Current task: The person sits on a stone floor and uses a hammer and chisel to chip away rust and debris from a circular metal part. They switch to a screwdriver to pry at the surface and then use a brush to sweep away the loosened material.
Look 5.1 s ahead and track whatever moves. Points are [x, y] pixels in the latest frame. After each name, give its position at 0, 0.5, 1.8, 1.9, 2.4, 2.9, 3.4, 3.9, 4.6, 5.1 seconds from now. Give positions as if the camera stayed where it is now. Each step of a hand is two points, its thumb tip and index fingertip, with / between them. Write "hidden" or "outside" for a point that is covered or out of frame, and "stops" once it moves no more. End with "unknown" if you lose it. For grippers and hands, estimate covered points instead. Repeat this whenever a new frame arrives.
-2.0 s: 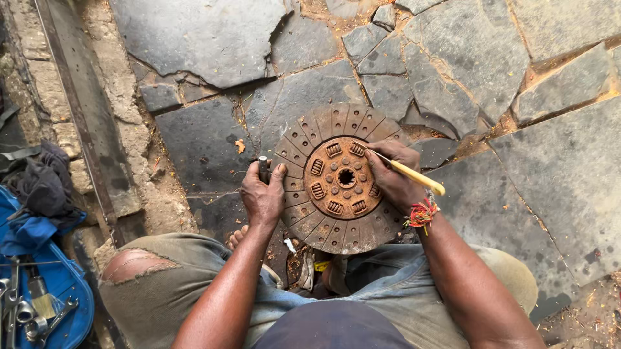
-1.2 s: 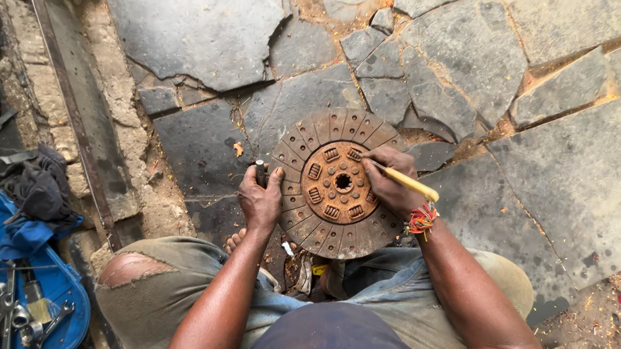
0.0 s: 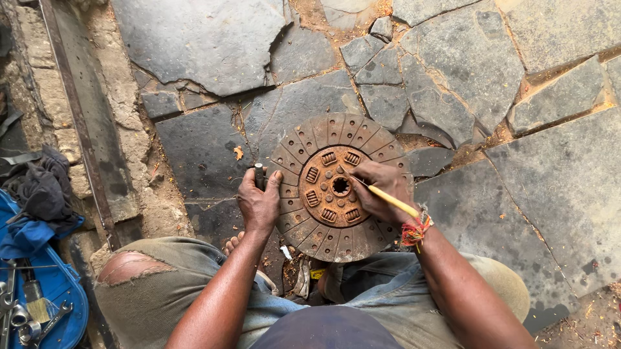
rusty clutch disc: [340, 186] [340, 186] [345, 181] [347, 179] [346, 182] [346, 180] [343, 178] [345, 180] [349, 176] [348, 174]
yellow-handled knife: [387, 197] [392, 189] [374, 215] [387, 199] [382, 226] [407, 236] [384, 221] [379, 245] [375, 254] [410, 225]
threaded steel rod: [259, 175] [260, 175] [271, 167] [273, 165] [272, 167] [272, 166] [266, 164] [270, 166] stops
left hand: [278, 173]/[268, 174] [278, 172]/[268, 175] [289, 165]/[279, 166] [290, 165]/[281, 166] [288, 167]/[278, 167] [288, 164]/[276, 161] [283, 164]/[272, 162] [288, 165]/[277, 167] stops
right hand: [354, 176]/[353, 172] [356, 172]/[357, 170] [341, 190]/[345, 190] [341, 185]/[347, 189] [341, 206]/[344, 205] [356, 207]/[357, 204] [367, 192]/[369, 197] [347, 215]/[352, 220] [334, 229]/[337, 230] [347, 207]/[348, 207]

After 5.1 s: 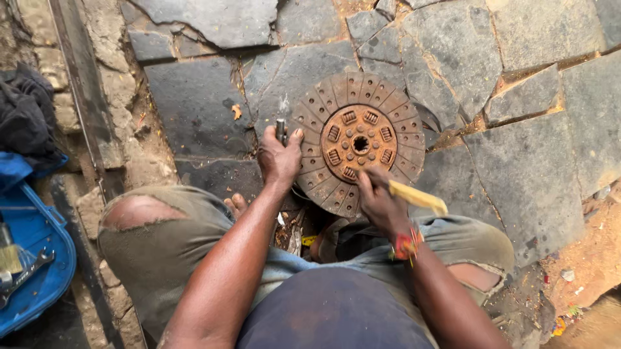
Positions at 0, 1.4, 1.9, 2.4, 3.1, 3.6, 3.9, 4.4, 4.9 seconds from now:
rusty clutch disc: [360, 143] [363, 144] [363, 144] [358, 137] [341, 133] [363, 125] stops
yellow-handled knife: [412, 195] [336, 254] [286, 224] [240, 197] [246, 224] [106, 285] outside stops
threaded steel rod: [280, 131] [301, 187] [393, 118] [342, 119] [326, 114] [355, 134] [373, 146] [406, 169] [427, 191]
green-handled screwdriver: hidden outside outside outside outside outside outside outside [318, 188]
left hand: [300, 132]/[286, 135] [326, 215]/[295, 185] [303, 164]/[309, 156] [301, 172]/[303, 167] [303, 204]/[311, 194] outside outside outside [332, 183]/[325, 169]
right hand: [360, 173]/[360, 174] [311, 226]/[308, 214] [393, 141]/[394, 135] [353, 133]/[354, 120] [343, 129]/[343, 121] unknown

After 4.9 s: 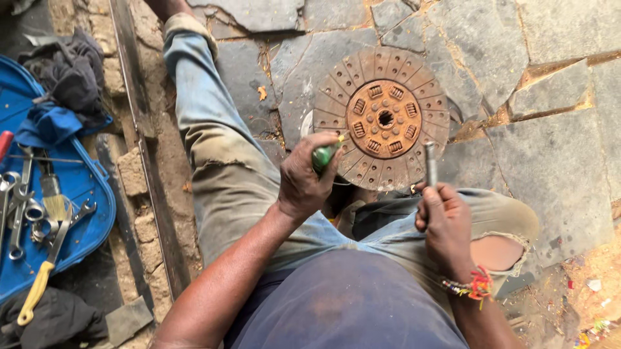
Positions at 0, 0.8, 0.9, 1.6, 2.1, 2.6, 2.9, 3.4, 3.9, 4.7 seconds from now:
threaded steel rod: [431, 171] [373, 181] [393, 202] [405, 209] [393, 221] [376, 228] [377, 171] [381, 260] [394, 203] [383, 191]
green-handled screwdriver: [327, 153] [363, 173] [363, 182] [365, 181] [358, 174] [367, 175] [364, 166] [365, 169] [359, 171] [355, 172]
left hand: [340, 152]/[334, 138] [364, 179]/[373, 162] [364, 180]/[370, 163] [374, 180]/[374, 164] [367, 168]/[371, 151] [366, 177]/[375, 152] [364, 163]/[370, 146] [374, 166]/[373, 148] [369, 165]/[368, 150] [366, 167]/[366, 148]
right hand: [427, 189]/[418, 190] [397, 217]/[398, 210] [402, 213]/[406, 206] [410, 227]/[412, 219] [402, 232]/[405, 224] [397, 240]/[399, 222] [391, 205]/[399, 203] [395, 254]/[401, 242] [403, 214]/[409, 207] [392, 205]/[401, 204]

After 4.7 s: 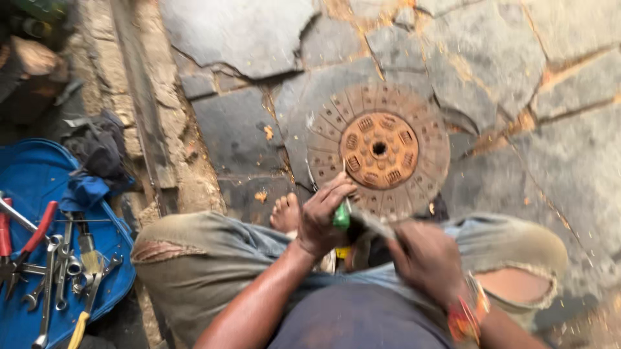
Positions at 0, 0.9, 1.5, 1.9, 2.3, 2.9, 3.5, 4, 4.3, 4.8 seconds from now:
threaded steel rod: [374, 224] [394, 223] [364, 328] [352, 255] [368, 311] [364, 256] [361, 206] [380, 235] [398, 315] [364, 250]
green-handled screwdriver: [342, 208] [296, 167] [347, 205] [351, 214] [356, 215] [357, 218] [346, 211] [353, 213] [357, 205] [358, 219]
left hand: [355, 199]/[350, 182] [315, 165]/[307, 157] [354, 201]/[356, 183] [353, 208]/[358, 192] [365, 215]/[364, 193] [353, 211]/[364, 197] [351, 206]/[358, 188] [363, 212]/[364, 194] [361, 204]/[365, 188] [362, 217]/[367, 197]
right hand: [385, 239]/[394, 237] [397, 240]/[401, 240] [377, 288]/[379, 273] [366, 267]/[375, 255] [386, 294]/[393, 284] [372, 264]/[382, 254] [378, 232]/[390, 232] [389, 249]/[394, 243] [393, 292]/[406, 277] [376, 262]/[385, 253]

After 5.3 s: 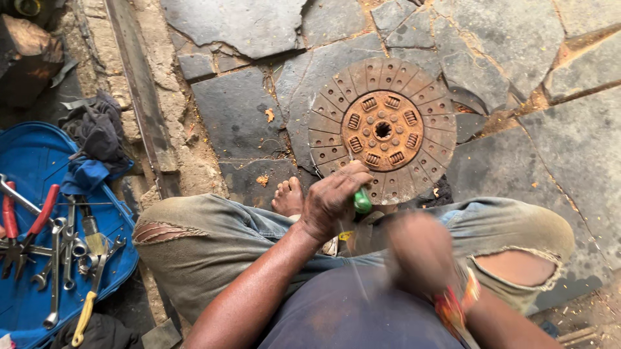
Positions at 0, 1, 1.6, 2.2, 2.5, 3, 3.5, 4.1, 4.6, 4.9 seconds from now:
threaded steel rod: [376, 274] [371, 299] [411, 217] [443, 180] [384, 140] [376, 181] [517, 96] [532, 106] [450, 88] [379, 165]
green-handled screwdriver: [360, 196] [350, 193] [331, 182] [304, 160] [298, 159] [316, 161] [322, 160] [320, 167] [319, 165] [322, 171]
left hand: [371, 192]/[365, 176] [355, 197]/[356, 175] [345, 177]/[342, 163] [321, 153]/[320, 153] [311, 150]/[311, 148] [335, 152]/[327, 153] [345, 154]/[336, 149] [341, 158]/[332, 156] [341, 155]/[333, 153] [343, 160]/[336, 157]
right hand: [378, 246]/[394, 240] [379, 254]/[384, 247] [412, 235]/[420, 241] [438, 205]/[440, 214] [379, 183]/[388, 182] [395, 179]/[398, 180] [501, 141]/[488, 153] [456, 151]/[446, 154] [460, 127]/[459, 139] [399, 171]/[401, 168]

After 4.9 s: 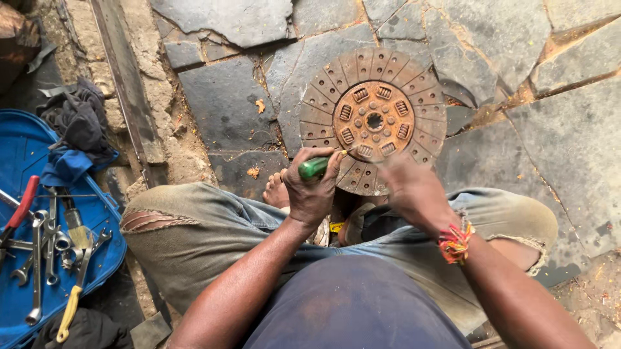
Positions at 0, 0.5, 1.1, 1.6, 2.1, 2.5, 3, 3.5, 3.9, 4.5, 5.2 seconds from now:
threaded steel rod: [374, 160] [389, 152] [486, 108] [538, 105] [496, 270] [518, 340] [407, 203] [455, 231] [409, 205] [496, 216] [500, 199]
green-handled screwdriver: [316, 167] [315, 168] [319, 169] [324, 169] [376, 207] [401, 213] [388, 200] [389, 221] [379, 200] [420, 236] [420, 221]
left hand: [338, 155]/[331, 153] [339, 157]/[332, 157] [342, 156]/[334, 153] [350, 161]/[341, 152] [389, 199]/[387, 185] [401, 202]/[401, 190] [391, 191]/[391, 180] [398, 210]/[391, 197] [400, 195]/[384, 184] [417, 225]/[416, 219] [427, 221]/[411, 212]
right hand: [393, 166]/[396, 163] [407, 159]/[409, 163] [445, 159]/[444, 155] [498, 148]/[488, 155] [444, 248]/[445, 239] [487, 331]/[497, 307] [414, 241]/[423, 244] [443, 251]/[441, 253] [410, 239]/[418, 238] [471, 236]/[460, 240] [479, 218]/[466, 224]

